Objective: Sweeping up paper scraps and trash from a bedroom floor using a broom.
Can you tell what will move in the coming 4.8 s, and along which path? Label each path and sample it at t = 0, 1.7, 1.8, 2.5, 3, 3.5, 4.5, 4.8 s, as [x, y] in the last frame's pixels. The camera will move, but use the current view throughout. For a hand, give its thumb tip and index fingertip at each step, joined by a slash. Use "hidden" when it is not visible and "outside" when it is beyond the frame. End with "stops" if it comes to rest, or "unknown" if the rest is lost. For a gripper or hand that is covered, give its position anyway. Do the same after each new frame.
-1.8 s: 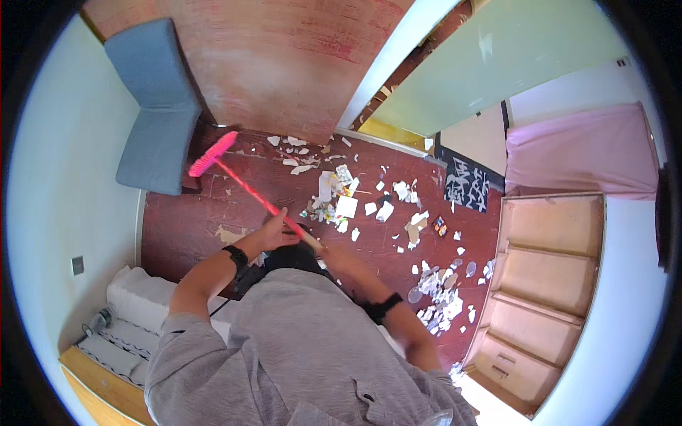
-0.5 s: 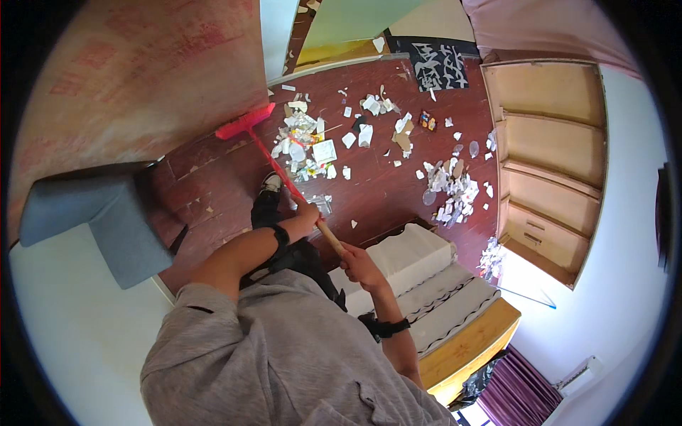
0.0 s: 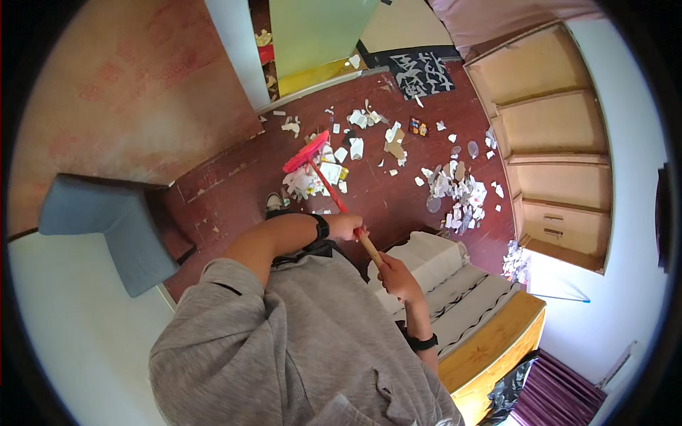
pink broom with red and wood handle: [330, 192] [294, 181] [276, 196] [323, 226] [411, 210] [385, 292] [286, 283] [263, 266]
heap of white paper scraps: [314, 176] [331, 174] [331, 174] [331, 174] [391, 156] [376, 140] stops
left hand: [359, 224]/[360, 222] [313, 207]/[312, 209] [294, 213]/[294, 215] [335, 246]/[334, 246] [400, 219]/[402, 228] [368, 302]/[362, 315] [266, 304]/[261, 304] [239, 294]/[238, 295]
right hand: [380, 261]/[373, 252] [321, 260]/[324, 252] [312, 268]/[315, 264] [366, 293]/[368, 285] [417, 298]/[424, 279] [366, 368]/[376, 358] [219, 349]/[234, 345] [198, 332]/[212, 328]

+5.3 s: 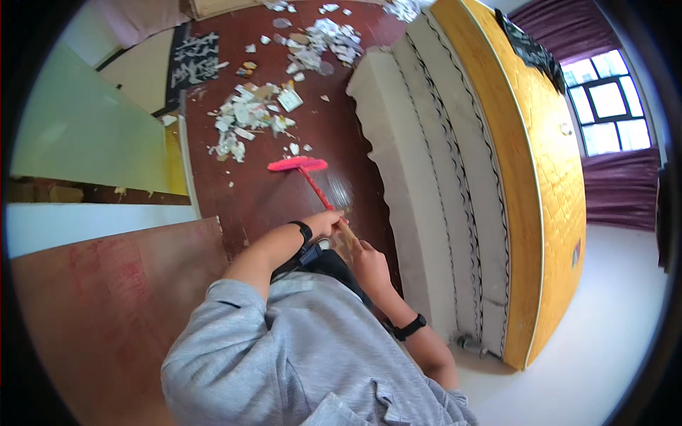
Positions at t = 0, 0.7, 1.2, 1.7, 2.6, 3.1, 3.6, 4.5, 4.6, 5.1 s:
pink broom with red and wood handle: [322, 197] [339, 119] [257, 114] [236, 123] outside [243, 33] [229, 61] outside outside [242, 3]
heap of white paper scraps: [250, 115] [250, 115] [250, 115] [250, 115] [328, 39] [319, 37] stops
left hand: [341, 212]/[344, 216] [300, 151]/[314, 162] [280, 132]/[284, 134] [266, 123]/[265, 126] [353, 20]/[352, 21] [263, 49]/[268, 47] [254, 67]/[254, 68] [318, 3]/[318, 3] [310, 7]/[310, 7] [265, 15]/[263, 16]
right hand: [357, 257]/[357, 243] [379, 142]/[367, 129] [339, 92]/[330, 91] [292, 69]/[297, 78] outside outside [275, 13]/[276, 17] outside outside outside

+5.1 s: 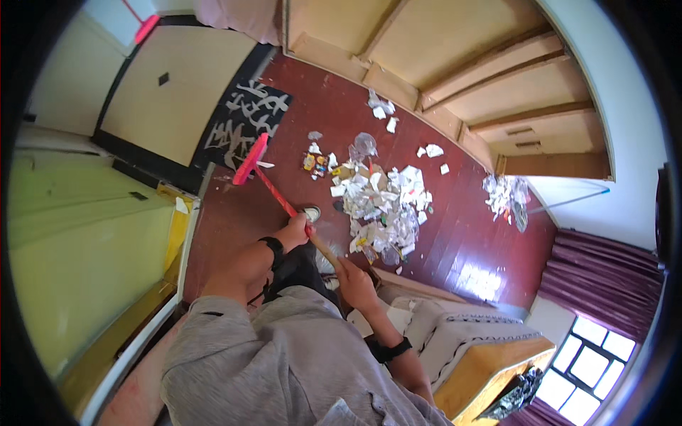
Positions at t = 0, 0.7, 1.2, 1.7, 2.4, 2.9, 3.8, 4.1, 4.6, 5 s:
pink broom with red and wood handle: [283, 202] [414, 221] [342, 317] [336, 346] [439, 243] [443, 226] [432, 212] [468, 259] [471, 302] [479, 296]
heap of white paper scraps: [382, 204] [405, 213] [392, 211] [392, 211] [392, 211] [392, 211] [392, 211] [486, 247] [429, 224] [429, 224]
left hand: [312, 219]/[309, 220] [404, 244]/[402, 246] [311, 333]/[310, 330] [307, 337]/[307, 336] [417, 258]/[413, 262] [410, 244]/[406, 244] [408, 235]/[407, 232] [442, 265]/[439, 266] [443, 296]/[443, 297] [452, 297]/[453, 293]
right hand: [341, 270]/[343, 260] [398, 293]/[408, 284] [304, 371]/[320, 369] [322, 338]/[324, 345] [464, 261]/[452, 265] [469, 248]/[477, 247] [465, 251]/[464, 254] [472, 289]/[473, 292] [478, 322]/[476, 327] [488, 305]/[488, 309]

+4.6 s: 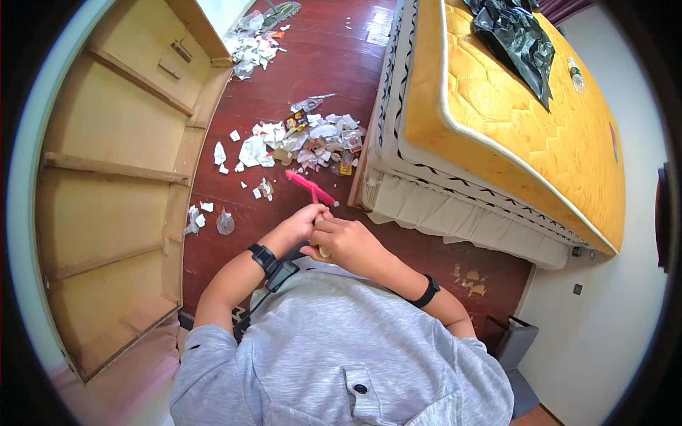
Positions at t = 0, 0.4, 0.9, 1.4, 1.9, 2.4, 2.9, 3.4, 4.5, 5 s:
pink broom with red and wood handle: [315, 196] [323, 153] [306, 127] [291, 132] [254, 174] [191, 260] [163, 245] [172, 184] [182, 280] [179, 169]
heap of white paper scraps: [304, 142] [304, 142] [304, 142] [304, 142] [304, 142] [304, 142] [304, 142] [304, 142] [304, 142] [218, 139]
left hand: [329, 205]/[326, 212] [340, 170]/[331, 175] [338, 146]/[331, 149] [313, 148]/[308, 155] [283, 186]/[276, 194] [224, 249]/[223, 252] [196, 231]/[195, 230] [211, 167]/[213, 166] [203, 260]/[204, 261] [201, 168]/[206, 167]
right hand: [309, 251]/[322, 243] [306, 190]/[314, 185] [296, 142]/[304, 138] [267, 176]/[277, 168] [234, 241]/[246, 228] [209, 288]/[205, 279] [166, 234]/[163, 229] [159, 177]/[155, 171] [170, 267]/[173, 268] [172, 196]/[176, 192]

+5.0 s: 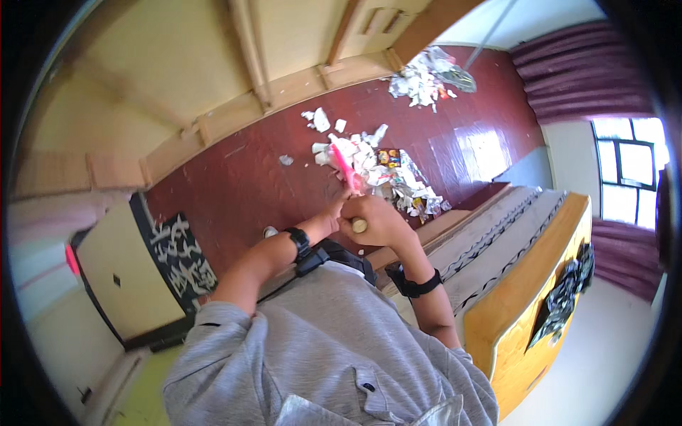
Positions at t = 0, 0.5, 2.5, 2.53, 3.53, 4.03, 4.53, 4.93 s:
pink broom with red and wood handle: [351, 181] [455, 158] [497, 117] [499, 120] [490, 161] [493, 163] [503, 76] [522, 121]
heap of white paper scraps: [378, 173] [390, 164] [417, 129] [422, 126] [429, 112] [429, 112] [426, 84] [426, 83]
clear plastic cup: [263, 182] [263, 182] [263, 182] [263, 182] [263, 182] [263, 182] [522, 82] hidden
left hand: [355, 190]/[361, 197] [418, 195]/[436, 185] [509, 106]/[508, 102] [509, 106]/[509, 102] [510, 157]/[508, 155] [499, 135]/[501, 138] [515, 70]/[518, 72] [535, 104]/[536, 107]
right hand: [343, 223]/[350, 222] [426, 208]/[436, 212] [468, 110]/[469, 109] [470, 111]/[472, 110] [463, 138]/[466, 136] [470, 156]/[470, 161] [476, 69]/[475, 69] [496, 120]/[496, 121]

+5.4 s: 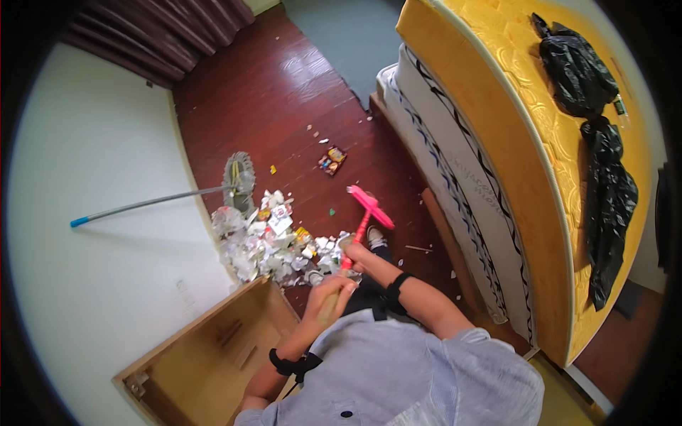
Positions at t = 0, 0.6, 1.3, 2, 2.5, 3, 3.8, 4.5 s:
pink broom with red and wood handle: [360, 232] [343, 186] [238, 162] [297, 95] [218, 157] [202, 215] [197, 188] [261, 297]
left hand: [352, 288]/[354, 287] [339, 260]/[341, 256] [255, 146]/[252, 142] [284, 94]/[287, 95] [226, 146]/[221, 143] [201, 204]/[198, 205] [179, 194]/[177, 193] [258, 285]/[257, 278]
right hand: [344, 250]/[343, 245] [324, 215]/[323, 218] [253, 182]/[252, 181] [300, 136]/[299, 135] [248, 183]/[245, 181] [237, 221]/[234, 220] [239, 197]/[237, 199] [269, 285]/[269, 285]

